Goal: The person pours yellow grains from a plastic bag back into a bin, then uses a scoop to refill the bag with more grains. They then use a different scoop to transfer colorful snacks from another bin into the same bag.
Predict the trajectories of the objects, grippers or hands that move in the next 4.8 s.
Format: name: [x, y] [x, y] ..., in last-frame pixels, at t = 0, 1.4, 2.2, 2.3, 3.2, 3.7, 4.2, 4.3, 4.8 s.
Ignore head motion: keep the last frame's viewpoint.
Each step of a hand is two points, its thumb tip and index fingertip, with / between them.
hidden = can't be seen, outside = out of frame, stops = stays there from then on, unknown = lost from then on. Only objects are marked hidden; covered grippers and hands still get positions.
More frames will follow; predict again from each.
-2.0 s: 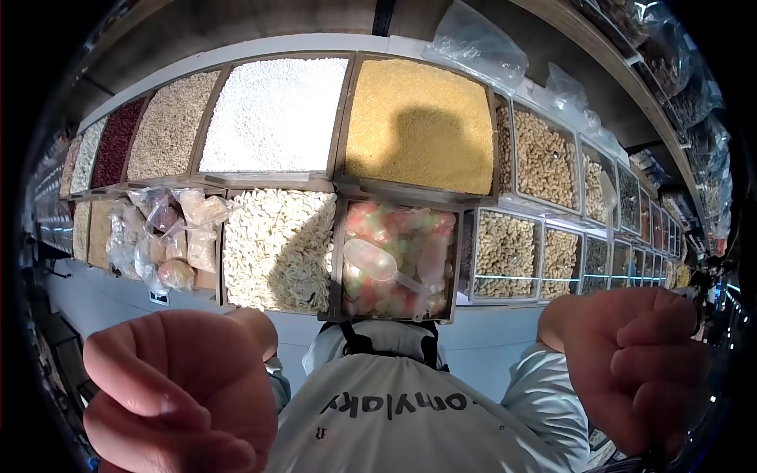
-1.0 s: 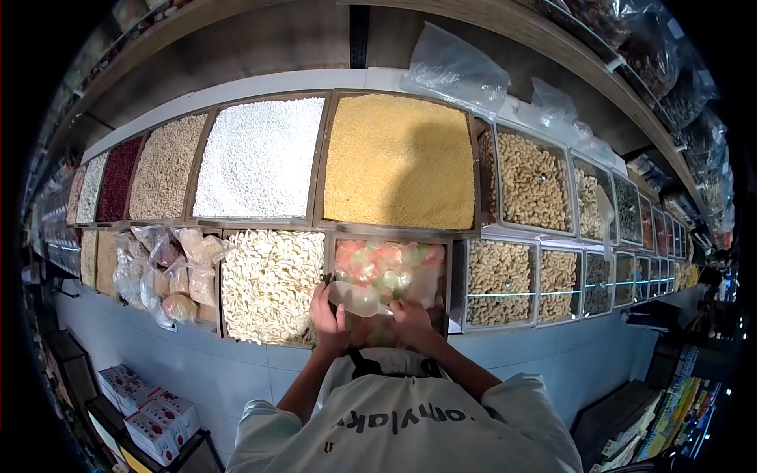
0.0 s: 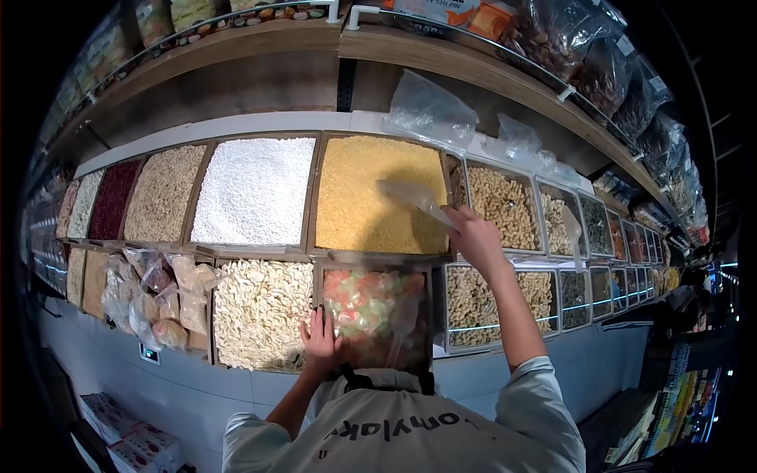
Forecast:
translucent plastic scoop: [414, 197] [426, 180] [432, 184] [430, 183] [421, 202] [423, 204] [407, 193] [408, 192] [416, 203]
left hand: [341, 337]/[327, 315] [344, 337]/[329, 316] [343, 338]/[330, 317] [342, 337]/[329, 317] [415, 210]/[413, 207] [412, 214]/[414, 210] [409, 225]/[410, 219] [410, 224]/[408, 215] [405, 218]/[403, 202]
right hand: [452, 230]/[447, 209] [444, 208]/[441, 203] [453, 217]/[445, 215] [452, 219]/[443, 218] [434, 240]/[438, 227] [438, 243]/[439, 233] [434, 247]/[433, 237] stops

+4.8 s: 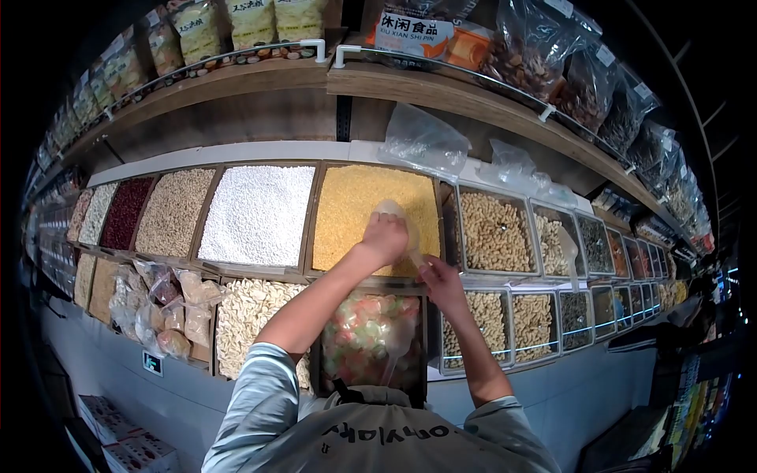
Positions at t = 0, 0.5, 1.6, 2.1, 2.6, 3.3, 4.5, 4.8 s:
translucent plastic scoop: [406, 228] [420, 220] [437, 228] [443, 231] [429, 231] [412, 285] [416, 315] [413, 313]
translucent plastic scoop: [397, 339] [397, 339] [397, 339] [397, 339] [397, 339] [397, 339] [396, 343] [370, 345]
left hand: [396, 243]/[394, 228] [370, 216]/[373, 217] [388, 236]/[385, 231] [388, 231]/[387, 229] [381, 245]/[377, 243] [367, 315]/[367, 310] [388, 359]/[393, 362] [344, 349]/[350, 349]
right hand: [421, 267]/[420, 257] [437, 255]/[435, 248] [447, 270]/[455, 253] [452, 273]/[460, 255] [441, 277]/[447, 258] [432, 334]/[429, 320] [431, 363]/[433, 349] [429, 361]/[430, 347]

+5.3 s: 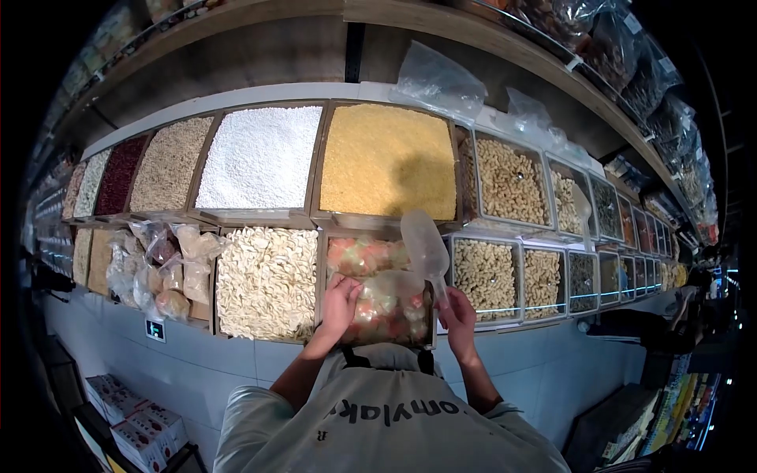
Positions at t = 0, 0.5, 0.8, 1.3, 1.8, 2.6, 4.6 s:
translucent plastic scoop: [426, 250] [461, 189] [446, 175] [422, 165] [411, 157] [437, 149] [382, 160]
left hand: [360, 289]/[358, 288] [388, 286]/[389, 284] [376, 297]/[378, 293] [357, 302]/[359, 298] stops
right hand: [443, 302]/[443, 288] [473, 238]/[479, 225] [454, 207]/[462, 207] [416, 198]/[431, 185] [408, 202]/[420, 178] [435, 193]/[449, 173] [403, 201]/[403, 186]

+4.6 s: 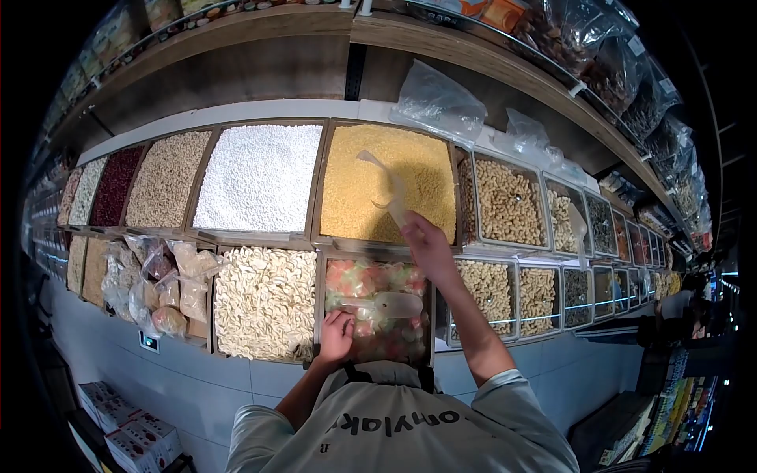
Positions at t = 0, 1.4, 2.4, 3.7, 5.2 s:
translucent plastic scoop: [384, 187] [335, 186] [342, 192] [322, 186] [345, 175]
right hand: [405, 229]/[405, 213] [387, 232]/[368, 207] [388, 236]/[367, 213] [365, 230]/[358, 213] [372, 215]/[375, 206]

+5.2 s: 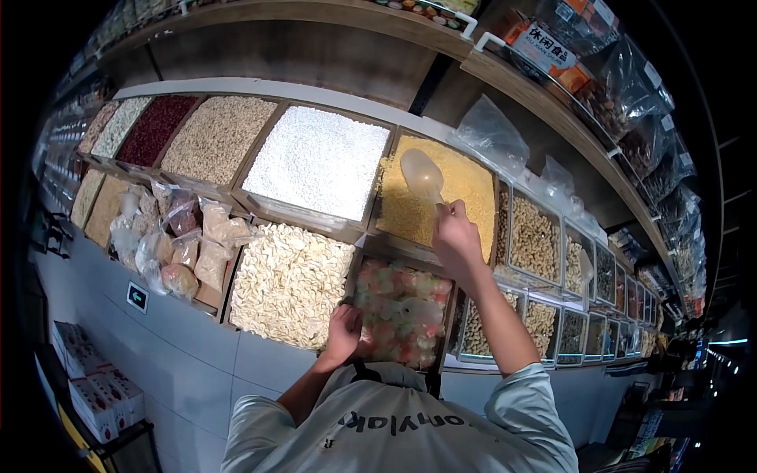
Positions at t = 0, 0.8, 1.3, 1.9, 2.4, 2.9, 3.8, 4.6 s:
translucent plastic scoop: [423, 179] [446, 193] [408, 171] [407, 171] [404, 165] [402, 169] [405, 178] [403, 192]
left hand: [360, 318]/[361, 314] [376, 320]/[379, 316] [362, 320]/[363, 317] [362, 317]/[363, 313] unknown
right hand: [441, 220]/[442, 213] [465, 239]/[464, 222] [435, 198]/[428, 188] [439, 197]/[428, 190] [432, 191]/[422, 182] [432, 195]/[424, 188] [435, 204]/[429, 196] [435, 220]/[422, 206]

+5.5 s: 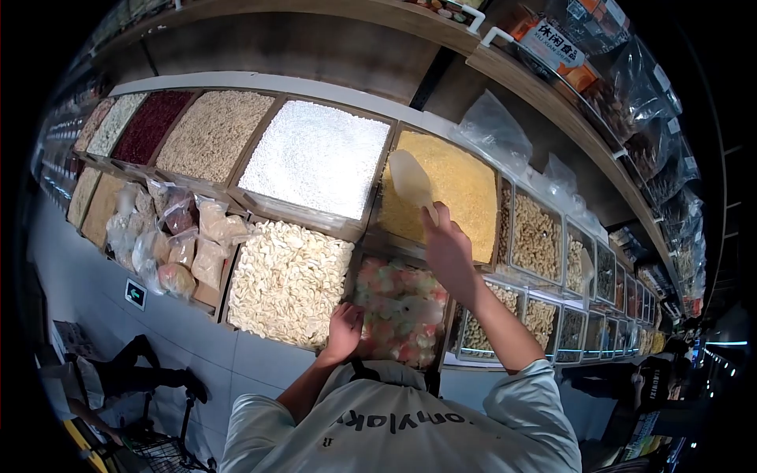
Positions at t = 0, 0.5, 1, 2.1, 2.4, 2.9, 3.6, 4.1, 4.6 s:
translucent plastic scoop: [412, 181] [411, 183] [426, 189] [491, 191] [507, 203] [492, 236] [474, 220] [476, 215] [481, 205]
left hand: [360, 315]/[362, 311] [360, 316]/[361, 313] [357, 317]/[359, 314] [375, 322]/[376, 320] stops
right hand: [433, 236]/[426, 208] [423, 241]/[420, 208] [439, 244]/[442, 220] [505, 234]/[505, 221] [526, 247]/[530, 231] [527, 267]/[526, 247] [502, 237]/[495, 224] [504, 234]/[503, 221] [512, 228]/[513, 215]

